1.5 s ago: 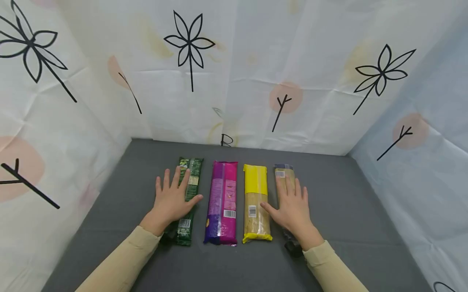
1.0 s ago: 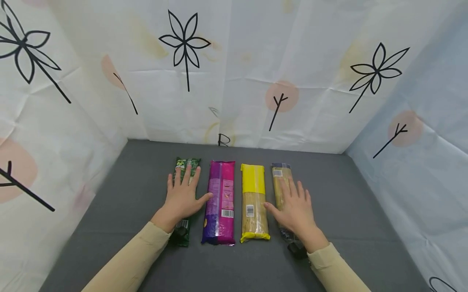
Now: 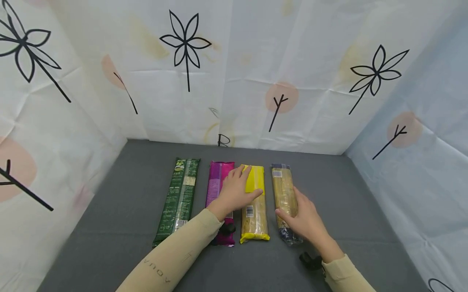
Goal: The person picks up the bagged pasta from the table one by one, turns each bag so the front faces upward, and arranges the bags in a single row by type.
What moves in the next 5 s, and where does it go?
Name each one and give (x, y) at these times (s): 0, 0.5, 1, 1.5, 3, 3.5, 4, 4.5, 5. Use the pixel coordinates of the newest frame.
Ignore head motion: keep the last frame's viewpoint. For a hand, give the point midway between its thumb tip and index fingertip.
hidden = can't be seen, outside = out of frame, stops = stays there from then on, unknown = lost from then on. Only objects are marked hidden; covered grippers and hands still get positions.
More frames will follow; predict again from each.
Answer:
clear spaghetti bag with blue label: (285, 200) (285, 200) (285, 200) (286, 201) (288, 196) (284, 189) (278, 190) (274, 193) (274, 193)
left hand: (256, 179) (273, 179) (286, 187) (288, 192) (287, 181) (280, 177) (272, 177) (266, 176) (267, 174)
right hand: (285, 199) (291, 204) (292, 209) (288, 213) (289, 203) (286, 202) (281, 204) (277, 207) (284, 202)

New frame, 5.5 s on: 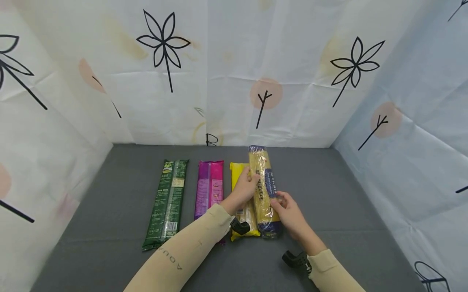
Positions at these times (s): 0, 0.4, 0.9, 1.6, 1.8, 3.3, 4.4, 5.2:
clear spaghetti bag with blue label: (264, 191) (275, 186) (290, 179) stops
left hand: (257, 170) (267, 183) (288, 198) (290, 205) (287, 207) (241, 167) (234, 167) (230, 167)
right hand: (273, 196) (284, 190) (299, 180) (297, 182) (297, 182) (248, 202) (245, 208) (245, 210)

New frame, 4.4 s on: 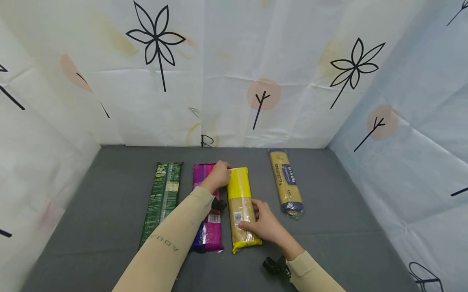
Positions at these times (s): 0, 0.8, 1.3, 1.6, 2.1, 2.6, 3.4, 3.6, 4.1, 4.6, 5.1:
yellow spaghetti bag: (242, 208) (241, 209) (239, 208) (241, 203) (246, 199) (252, 190) (246, 190) (245, 190) (240, 191) (236, 196) (238, 193)
left hand: (230, 170) (227, 170) (222, 166) (222, 162) (224, 162) (228, 160) (223, 166) (223, 165) (221, 164) (222, 166) (226, 164)
right hand: (243, 213) (243, 215) (242, 211) (245, 206) (250, 203) (255, 196) (247, 199) (245, 200) (243, 203) (243, 201) (247, 197)

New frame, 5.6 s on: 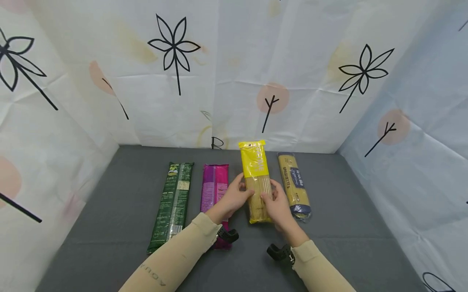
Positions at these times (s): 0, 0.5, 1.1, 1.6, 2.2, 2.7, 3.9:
left hand: (250, 180) (262, 195) (262, 197) (262, 198) (261, 198) (253, 191) (215, 169)
right hand: (265, 186) (272, 181) (272, 185) (271, 185) (272, 185) (268, 184) (224, 206)

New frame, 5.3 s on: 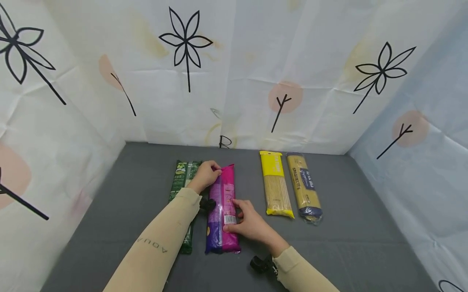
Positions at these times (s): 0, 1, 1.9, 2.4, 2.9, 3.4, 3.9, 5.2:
pink and purple spaghetti bag: (223, 208) (219, 204) (228, 195) (232, 185) (233, 176) (232, 179) (230, 180) (225, 181)
left hand: (220, 172) (210, 161) (216, 156) (217, 153) (215, 150) (214, 153) (210, 155) (208, 153)
right hand: (226, 214) (223, 208) (233, 199) (236, 191) (240, 188) (234, 192) (230, 195) (232, 203)

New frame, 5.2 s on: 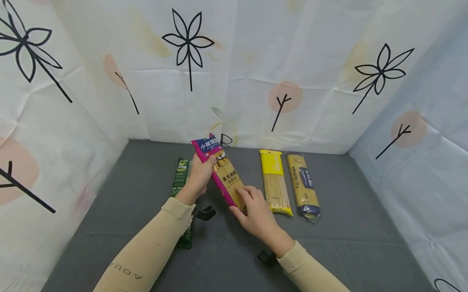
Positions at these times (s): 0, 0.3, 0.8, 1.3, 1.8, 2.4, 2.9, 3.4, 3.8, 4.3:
pink and purple spaghetti bag: (225, 178) (224, 178) (224, 184) (226, 187) (233, 183) (239, 182) stops
left hand: (209, 151) (207, 150) (213, 152) (214, 154) (224, 162) (232, 178) (232, 178) (230, 186) stops
right hand: (231, 200) (233, 198) (238, 195) (236, 195) (243, 188) (249, 185) (247, 186) stops

